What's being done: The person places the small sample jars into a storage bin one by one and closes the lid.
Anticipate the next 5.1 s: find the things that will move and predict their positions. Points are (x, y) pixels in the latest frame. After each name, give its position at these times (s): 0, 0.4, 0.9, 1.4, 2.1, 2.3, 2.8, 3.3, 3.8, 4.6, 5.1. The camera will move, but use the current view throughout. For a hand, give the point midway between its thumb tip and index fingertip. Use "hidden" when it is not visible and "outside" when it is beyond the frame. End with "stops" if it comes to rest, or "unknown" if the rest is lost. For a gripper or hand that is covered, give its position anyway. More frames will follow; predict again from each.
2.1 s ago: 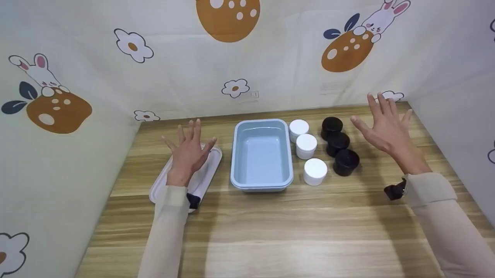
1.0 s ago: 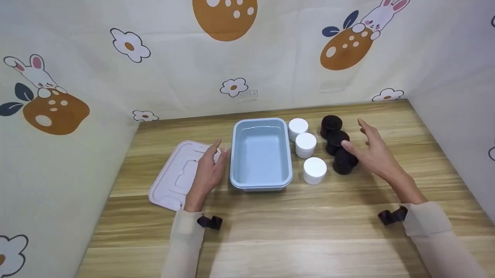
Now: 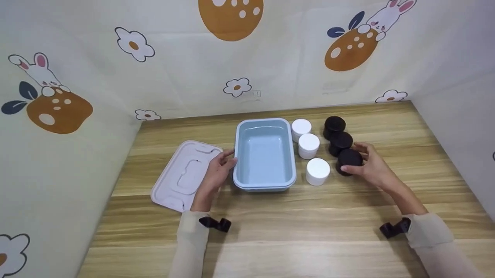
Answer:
small black jar: (349, 162) (348, 162) (347, 156) (338, 141) (316, 129) (305, 125) (285, 125) (271, 123) (260, 125) (252, 133) (252, 138)
right hand: (346, 157) (345, 158) (343, 151) (333, 137) (310, 126) (299, 123) (280, 123) (265, 122) (255, 125) (248, 131) (248, 137)

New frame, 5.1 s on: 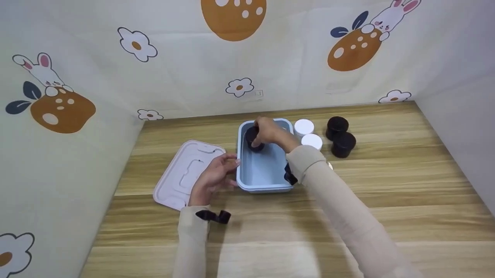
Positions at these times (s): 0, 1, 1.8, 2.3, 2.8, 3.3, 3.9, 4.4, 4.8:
right hand: (250, 137) (251, 133) (266, 118) (291, 123) (330, 125) (346, 125) (354, 131) (345, 143) (341, 144)

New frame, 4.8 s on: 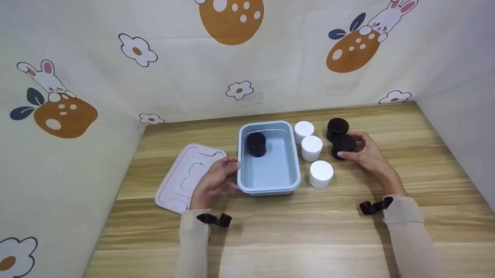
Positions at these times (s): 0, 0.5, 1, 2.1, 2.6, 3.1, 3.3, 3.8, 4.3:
small black jar: (343, 147) (344, 146) (343, 140) (321, 136) (305, 137) (280, 145) (274, 147) (266, 154) (260, 159)
right hand: (342, 145) (342, 144) (341, 138) (318, 136) (303, 138) (278, 147) (273, 148) (264, 155) (259, 161)

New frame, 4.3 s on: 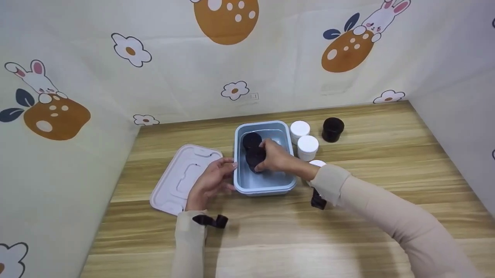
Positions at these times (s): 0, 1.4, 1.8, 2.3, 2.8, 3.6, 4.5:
small black jar: (333, 130) (333, 130) (333, 130) (333, 130) (333, 130) (332, 130) (323, 120)
right hand: (255, 161) (265, 148) (286, 138) (312, 128) (322, 126) (328, 128) (317, 119)

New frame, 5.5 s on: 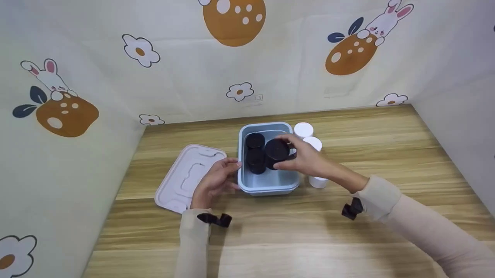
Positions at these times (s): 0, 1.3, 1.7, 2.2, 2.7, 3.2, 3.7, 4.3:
small black jar: (276, 154) (255, 177) stops
right hand: (272, 155) (255, 178) (258, 176) (275, 160) (299, 162) (315, 167) (313, 170) (313, 174)

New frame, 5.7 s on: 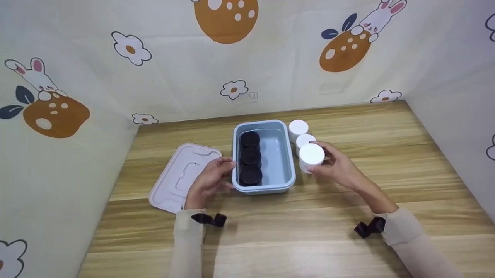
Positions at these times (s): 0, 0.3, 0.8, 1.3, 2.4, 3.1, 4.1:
small white jar: (311, 158) (305, 150) (290, 138) (279, 132) (269, 136) stops
right hand: (307, 158) (301, 149) (287, 138) (274, 133) (265, 138) (266, 140) (289, 131)

